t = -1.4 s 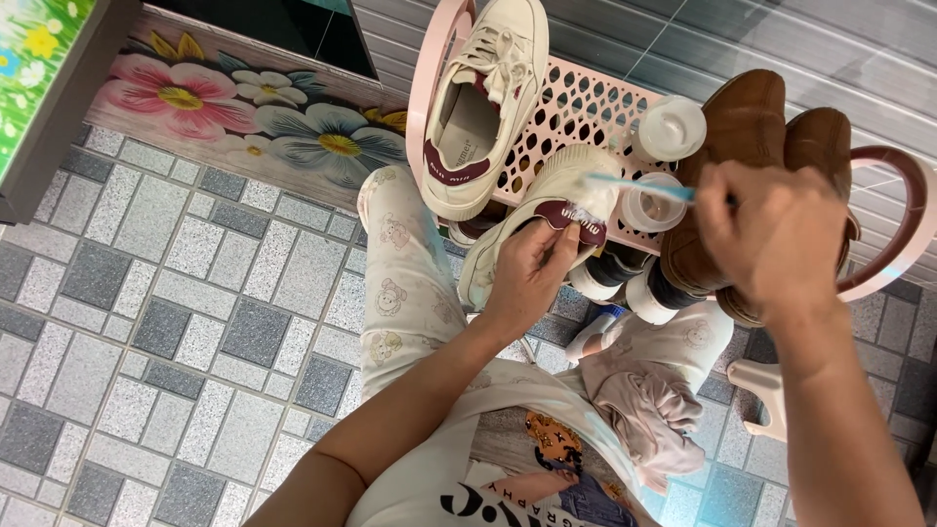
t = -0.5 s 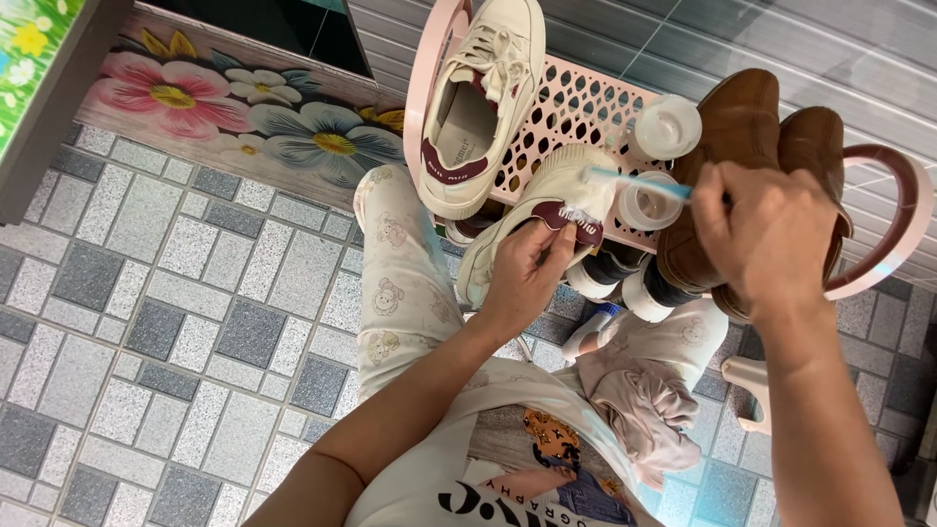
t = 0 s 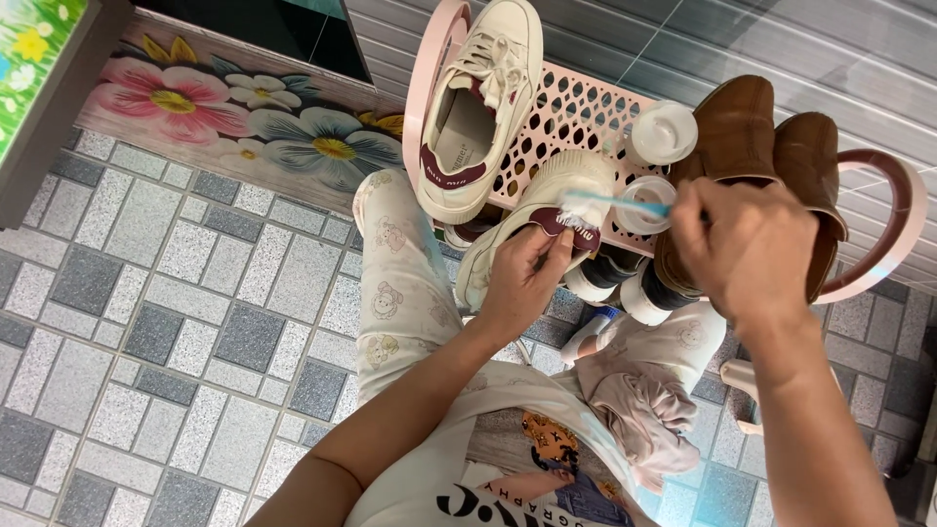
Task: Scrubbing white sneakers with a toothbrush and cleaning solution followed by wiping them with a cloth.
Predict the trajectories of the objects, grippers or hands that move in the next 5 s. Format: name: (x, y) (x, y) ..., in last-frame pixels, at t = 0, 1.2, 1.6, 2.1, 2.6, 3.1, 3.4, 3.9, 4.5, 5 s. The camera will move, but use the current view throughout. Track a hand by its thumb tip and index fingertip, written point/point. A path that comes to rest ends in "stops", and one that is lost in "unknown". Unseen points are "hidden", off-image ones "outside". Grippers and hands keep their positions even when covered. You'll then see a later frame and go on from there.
blue toothbrush: (638, 206) (635, 219) (620, 215) (628, 227) (635, 227) (652, 250) (666, 231) (658, 226) (648, 200) (632, 195)
left hand: (570, 237)/(568, 252) (570, 235)/(583, 230) (568, 234)/(581, 230) (568, 236)/(580, 235) (566, 236)/(577, 235) (566, 235)/(580, 234) (563, 233)/(576, 232) (564, 234)/(578, 235) (561, 235)/(575, 234) (561, 242)/(573, 247)
right hand: (695, 180)/(707, 220) (688, 202)/(693, 235) (668, 207)/(671, 236) (680, 217)/(680, 253) (680, 218)/(685, 254) (712, 242)/(713, 276) (722, 223)/(717, 258) (695, 223)/(696, 252) (685, 199)/(689, 230) (682, 177)/(690, 206)

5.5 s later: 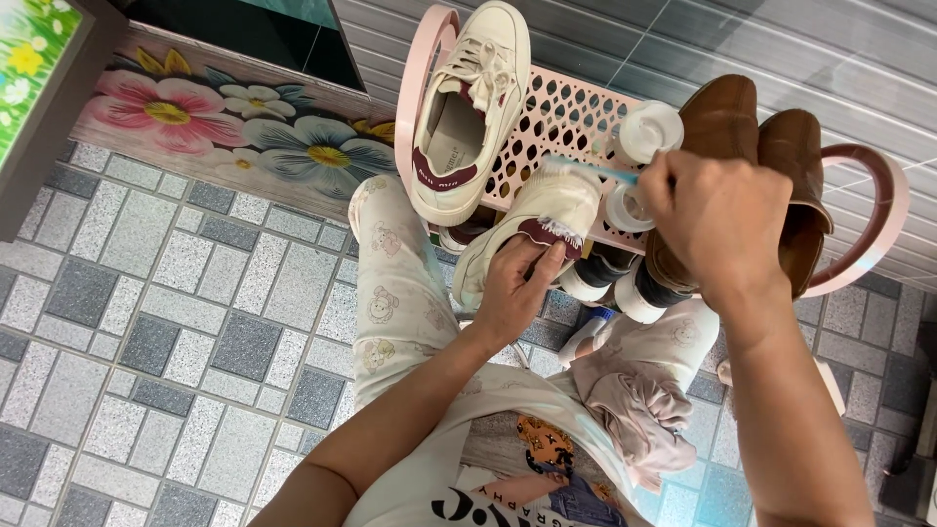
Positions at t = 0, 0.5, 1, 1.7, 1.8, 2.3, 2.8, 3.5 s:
blue toothbrush: (615, 174) (625, 201) (614, 241) (623, 265) (607, 244) (707, 136) (684, 123) (717, 136)
left hand: (558, 249)/(568, 247) (554, 243)/(566, 240) (553, 242)/(566, 236) (551, 237)/(568, 236) stops
right hand: (656, 159)/(674, 187) (661, 201)/(666, 229) (663, 230)/(669, 262) (653, 267)/(649, 292) (640, 246)/(638, 275) (732, 120)/(773, 134) (695, 112)/(743, 127) (747, 130)/(777, 159)

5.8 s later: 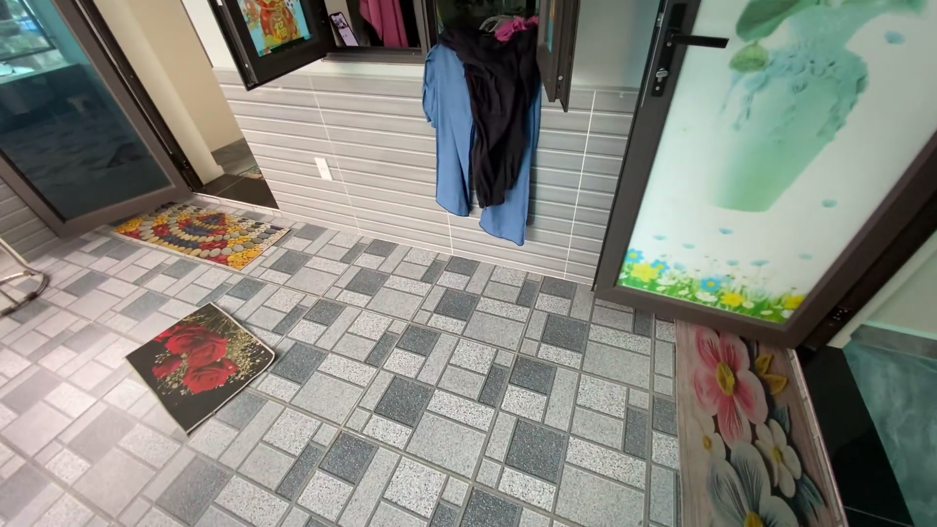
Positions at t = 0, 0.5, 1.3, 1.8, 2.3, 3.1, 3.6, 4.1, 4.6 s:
blue toothbrush: hidden hidden (770, 440) (760, 417) (752, 408) (732, 420) (734, 438) (731, 436) (713, 414)
white sneaker with maroon heel: hidden hidden (707, 384) (694, 368) stops

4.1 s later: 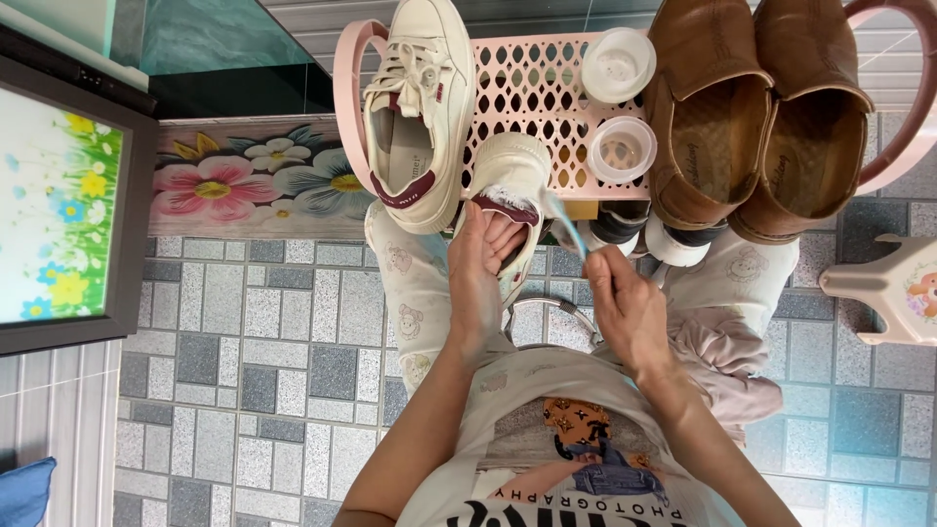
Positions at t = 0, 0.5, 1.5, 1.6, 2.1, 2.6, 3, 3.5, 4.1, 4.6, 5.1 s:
blue toothbrush: (577, 240) (556, 230) (581, 237) (610, 218) (571, 236) (588, 227) (585, 234) (587, 222) (572, 169) (577, 175) (583, 184)
white sneaker with maroon heel: (502, 209) (502, 206) (482, 229) (483, 230) (484, 235) (484, 236) (484, 235) (486, 235) (489, 229) (489, 228) (494, 223)
left hand: (464, 209)/(510, 198) (489, 217)/(516, 220) (552, 248)/(548, 280) (551, 249)/(548, 278) (557, 252)/(551, 281) (552, 255)/(555, 270) (550, 251)/(554, 269) (548, 255)/(551, 276) (543, 251)/(538, 281) (537, 252)/(533, 287) (529, 249)/(530, 274)
right hand: (593, 256)/(589, 269) (578, 250)/(570, 270) (619, 246)/(617, 268) (635, 237)/(632, 265) (605, 247)/(614, 261) (613, 243)/(623, 237) (619, 253)/(606, 217) (625, 252)/(602, 213) (605, 205)/(590, 169) (609, 207)/(591, 171) (623, 215)/(604, 175)

